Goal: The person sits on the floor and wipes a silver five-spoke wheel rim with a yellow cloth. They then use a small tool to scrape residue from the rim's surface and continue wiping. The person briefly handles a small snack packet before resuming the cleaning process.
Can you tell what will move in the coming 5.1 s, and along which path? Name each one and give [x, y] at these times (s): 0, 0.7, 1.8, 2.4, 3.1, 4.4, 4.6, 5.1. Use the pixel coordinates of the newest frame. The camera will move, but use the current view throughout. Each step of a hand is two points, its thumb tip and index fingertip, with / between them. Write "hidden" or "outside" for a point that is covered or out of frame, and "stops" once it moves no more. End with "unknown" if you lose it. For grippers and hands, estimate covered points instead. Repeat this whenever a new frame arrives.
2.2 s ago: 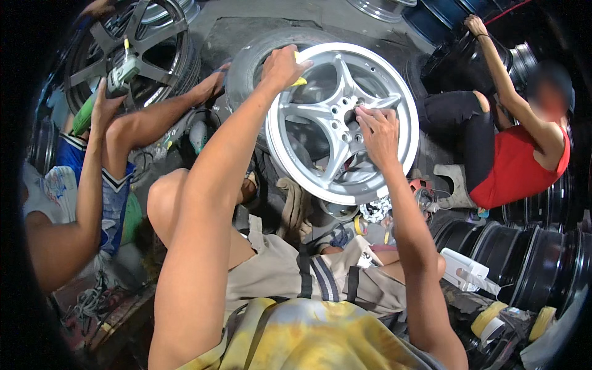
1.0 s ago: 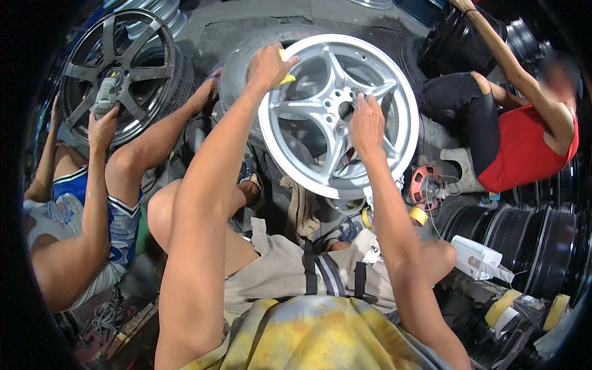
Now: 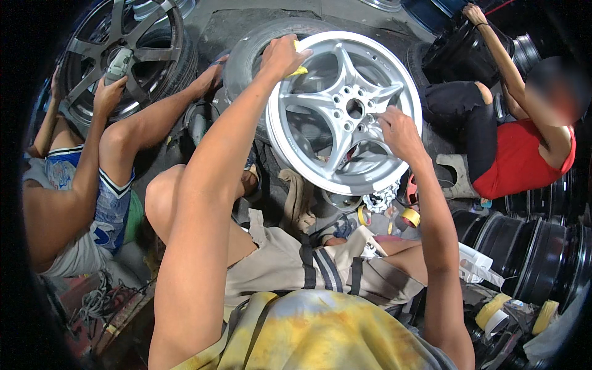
small dark sandpaper piece: [377, 117] [371, 103] [355, 98] [357, 97] [344, 94] [338, 99] [357, 91] [379, 149]
left hand: [312, 52]/[293, 44] [311, 53]/[296, 47] [310, 54]/[295, 45] [313, 52]/[295, 43] [313, 51]/[296, 44] [310, 51]/[295, 43] [312, 51]/[296, 44] [314, 33]/[299, 25]
right hand: [383, 122]/[378, 116] [374, 112]/[373, 99] [360, 113]/[356, 97] [362, 110]/[359, 94] [353, 110]/[346, 94] [350, 111]/[341, 100] [366, 104]/[361, 89] [378, 150]/[373, 145]

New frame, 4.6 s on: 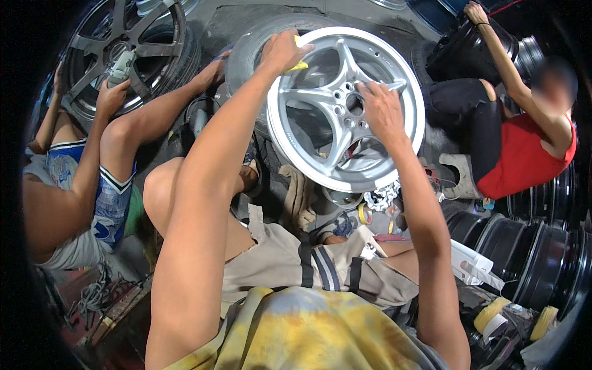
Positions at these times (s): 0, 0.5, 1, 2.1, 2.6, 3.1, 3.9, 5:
yellow cloth: [300, 62] [302, 53] [361, 81] [339, 130] [316, 265] [290, 267] [330, 135] [353, 116]
small dark sandpaper piece: [359, 87] [380, 146] [423, 187] [364, 202] hidden hidden hidden hidden
left hand: [314, 47]/[298, 39] [316, 28]/[301, 21] [362, 103]/[371, 84] [313, 147]/[315, 140] [293, 274]/[298, 252] [315, 266]/[333, 249] [321, 117]/[326, 108] [351, 121]/[371, 112]
right hand: [368, 100]/[362, 85] [379, 147]/[374, 142] [420, 184]/[418, 176] [365, 206]/[364, 200] [331, 191]/[333, 177] [328, 196]/[329, 183] [336, 189]/[338, 186] [338, 185]/[340, 181]

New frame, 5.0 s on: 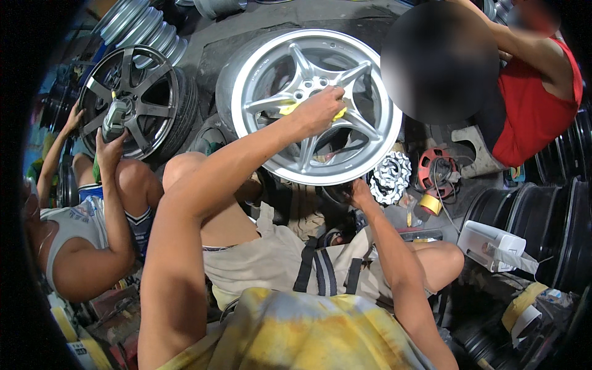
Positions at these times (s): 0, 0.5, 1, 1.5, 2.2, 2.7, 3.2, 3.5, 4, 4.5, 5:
yellow cloth: [301, 110] [287, 111] [294, 72] [322, 88] [301, 91] [301, 89] [301, 89] [301, 89] [301, 89] [373, 132] [378, 157]
small dark sandpaper piece: hidden hidden [350, 186] [371, 191] [362, 183] [367, 180] [363, 183] [364, 180] [370, 177] [374, 158] [383, 160]
left hand: [327, 116]/[344, 103] [291, 116]/[292, 109] [296, 79]/[299, 69] [316, 90]/[320, 83] [284, 85]/[294, 70] [325, 111]/[328, 101] [357, 186]/[351, 178] [358, 183]/[350, 175] [355, 169]/[352, 161] [353, 138]/[354, 121] [380, 143]/[369, 143]
right hand: [346, 185]/[349, 181] [343, 195]/[351, 181] [346, 198]/[351, 178] [366, 196]/[368, 190] [360, 190]/[360, 178] [368, 184]/[368, 179] [368, 184]/[370, 181] [368, 181]/[368, 180] [370, 179]/[375, 176] [380, 159]/[383, 158] [382, 162]/[380, 158]

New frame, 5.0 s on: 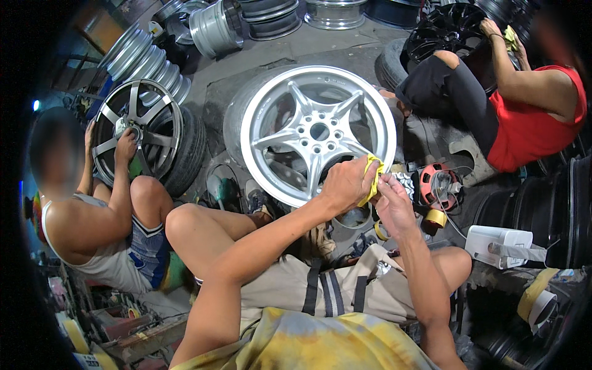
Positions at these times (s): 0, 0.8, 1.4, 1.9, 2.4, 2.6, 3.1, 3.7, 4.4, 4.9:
yellow cloth: [373, 176] [262, 89] [323, 60] [354, 70] [255, 96] [257, 99] [266, 92] stops
small dark sandpaper piece: [383, 181] [398, 182] [389, 177] [390, 180] [397, 176] [402, 169] [344, 138] [331, 128] [340, 120] [343, 121]
left hand: [377, 165]/[368, 166] [272, 84]/[259, 83] [320, 71]/[320, 63] [353, 80]/[358, 71] [264, 89]/[255, 87] [266, 90]/[256, 89] [273, 80]/[264, 88] [275, 79]/[266, 88] stops
right hand: [381, 182]/[379, 179] [400, 179]/[403, 180] [387, 178]/[391, 179] [386, 180]/[390, 174] [389, 175]/[392, 168] [395, 167]/[398, 160] [338, 134]/[341, 131] [332, 126]/[333, 123] [337, 118]/[338, 115] [337, 119]/[338, 116]

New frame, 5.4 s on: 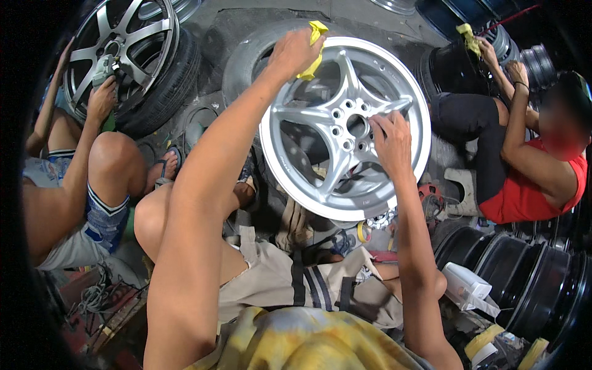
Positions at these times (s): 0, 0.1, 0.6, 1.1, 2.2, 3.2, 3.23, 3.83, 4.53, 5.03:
small dark sandpaper piece: [377, 127] [373, 120] [370, 120] [365, 112] [350, 114] [346, 133] [342, 130] [341, 139] [373, 156] [362, 152]
right hand: [373, 122]/[373, 119] [374, 122]/[373, 118] [368, 118]/[367, 114] [363, 109]/[364, 106] [351, 115]/[351, 109] [350, 136]/[345, 129] [350, 136]/[345, 129] [349, 145]/[344, 140] [371, 156]/[371, 149] [370, 160]/[367, 153]

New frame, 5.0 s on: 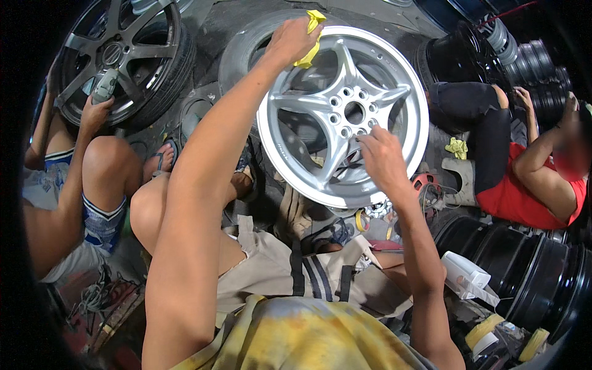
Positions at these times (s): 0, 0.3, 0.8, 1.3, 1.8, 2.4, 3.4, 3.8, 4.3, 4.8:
yellow cloth: [312, 40] [311, 39] [311, 39] [314, 40] [313, 40] [315, 39] [359, 68] [356, 120] [394, 67] [399, 165]
small dark sandpaper piece: [360, 140] [385, 144] [361, 138] [382, 122] [379, 113] [377, 127] [427, 200] stops
left hand: [324, 27]/[306, 28] [323, 27]/[305, 29] [323, 27]/[305, 29] [326, 27]/[306, 29] [324, 27]/[306, 30] [324, 27]/[308, 28] [356, 77]/[349, 62] [364, 129]/[373, 120] [386, 66]/[398, 55] [388, 168]/[404, 159]
right hand: [369, 147]/[365, 140] [384, 147]/[380, 141] [368, 139]/[367, 134] [390, 135]/[383, 119] [392, 130]/[383, 117] [391, 135]/[382, 123] [425, 200]/[426, 195] [425, 200]/[427, 194] [425, 201]/[427, 194] [426, 207]/[430, 200]

